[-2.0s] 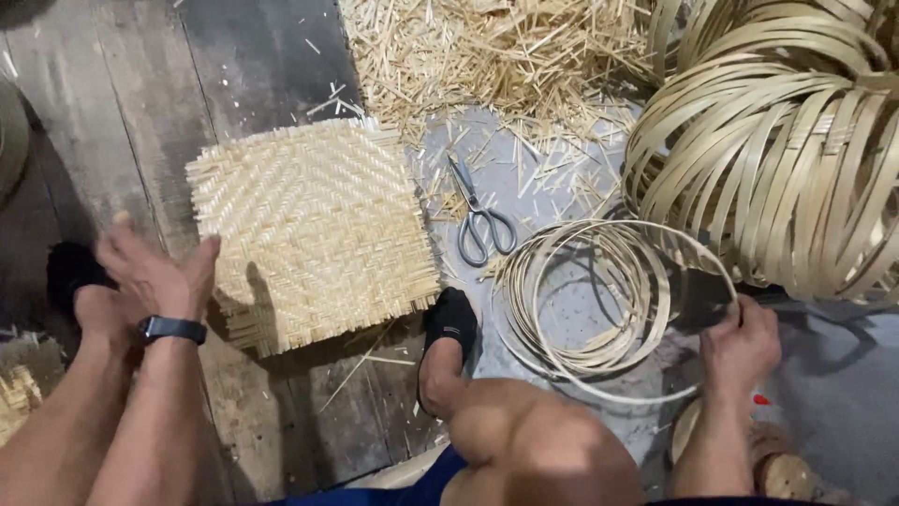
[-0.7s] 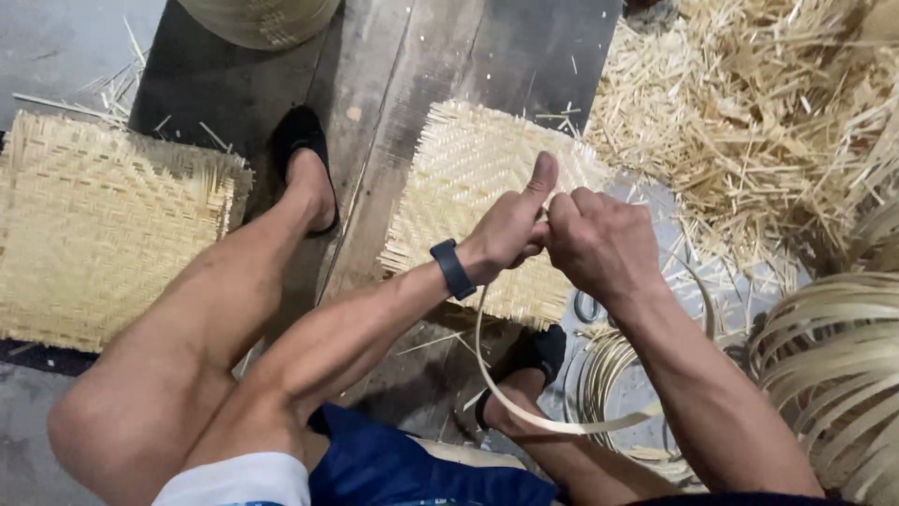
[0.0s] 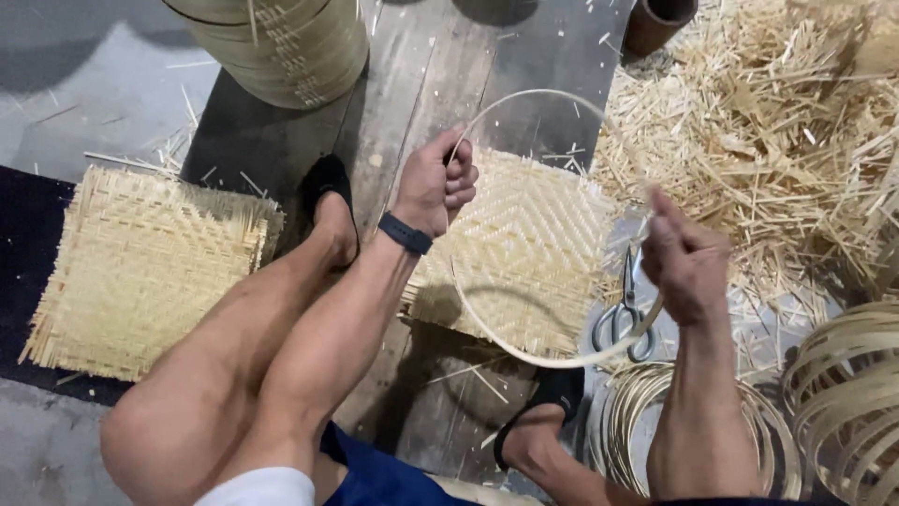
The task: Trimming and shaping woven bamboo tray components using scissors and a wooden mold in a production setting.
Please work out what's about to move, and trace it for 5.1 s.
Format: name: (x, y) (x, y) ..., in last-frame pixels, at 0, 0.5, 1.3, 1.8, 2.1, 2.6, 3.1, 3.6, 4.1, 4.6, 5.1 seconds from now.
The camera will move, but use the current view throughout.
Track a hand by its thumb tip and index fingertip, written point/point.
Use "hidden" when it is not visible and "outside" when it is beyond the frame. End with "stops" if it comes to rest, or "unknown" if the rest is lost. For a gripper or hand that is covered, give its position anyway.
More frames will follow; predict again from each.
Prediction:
thin bamboo hoop: (556, 228) (545, 198) (507, 241) (502, 243) (502, 244) (515, 250) (508, 250) (502, 266) (496, 252) (504, 253) (541, 231)
woven bamboo mat: (513, 253) (513, 253) (513, 253) (513, 253) (513, 253) (513, 253) (509, 248) (500, 269) (496, 249) (505, 250) (541, 231)
left hand: (456, 123)/(460, 150) (431, 141)/(448, 160) (435, 231)/(431, 218) (427, 234)/(423, 228) (427, 235)/(421, 229) (467, 205)/(462, 180) (512, 176)/(511, 175) (505, 180)/(493, 179) (453, 169)/(445, 184) (402, 204)/(392, 210) (418, 198)/(440, 192)
right hand: (659, 216)/(652, 190) (666, 225)/(663, 197) (576, 272)/(586, 261) (571, 268)/(576, 266) (572, 273)/(574, 271) (524, 285)/(549, 255) (500, 241)/(506, 221) (557, 199)/(553, 203) (578, 220)/(573, 231) (626, 299)/(628, 302) (630, 279)/(613, 274)

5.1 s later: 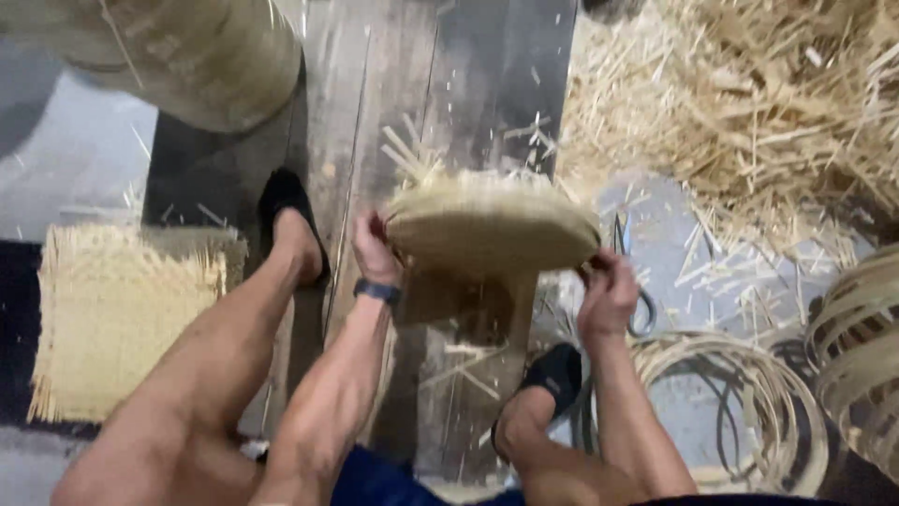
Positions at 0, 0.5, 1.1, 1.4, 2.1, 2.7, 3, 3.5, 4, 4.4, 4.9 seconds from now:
thin bamboo hoop: (492, 225) (486, 286) (471, 270) (472, 281) (468, 281) (464, 285) (467, 284) (464, 286) (460, 292) (461, 285) (468, 299)
woven bamboo mat: (492, 225) (489, 286) (474, 273) (474, 282) (468, 284) (464, 284) (467, 283) (464, 285) (461, 289) (461, 283) (468, 296)
round wooden mold: hidden (488, 284) (470, 268) (471, 279) (467, 280) (463, 284) (465, 284) (462, 286) (459, 291) (457, 283) (465, 297)
metal scissors: (628, 281) (623, 299) (583, 294) (574, 291) (549, 264) (571, 280) (552, 263) (552, 268) (567, 280) (543, 257) (547, 277)
left hand: (362, 211)/(390, 198) (461, 233)/(424, 219) (520, 285)/(502, 230) (517, 296)/(505, 236) (494, 324)/(515, 267) (519, 309)/(481, 258) (516, 324)/(487, 266) (492, 347)/(487, 282) (467, 345)/(482, 294) (512, 283)/(456, 248) (504, 325)/(487, 260)
right hand: (611, 262)/(593, 257) (600, 307)/(618, 299) (579, 318)/(605, 307) (581, 305)/(600, 298) (557, 284)/(588, 274) (579, 293)/(598, 287) (563, 285)/(585, 276) (561, 282)/(583, 270) (570, 290)/(593, 283) (544, 280)/(577, 268) (552, 288)/(582, 278)

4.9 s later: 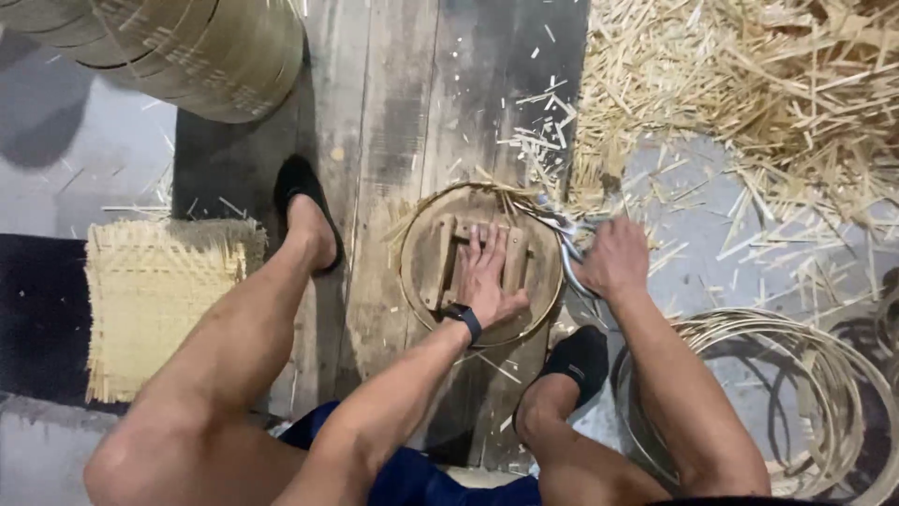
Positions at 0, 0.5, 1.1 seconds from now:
metal scissors: (567, 238) (563, 232) (584, 252)
left hand: (523, 290)/(501, 224) (500, 317)/(510, 250) (525, 278)/(479, 233)

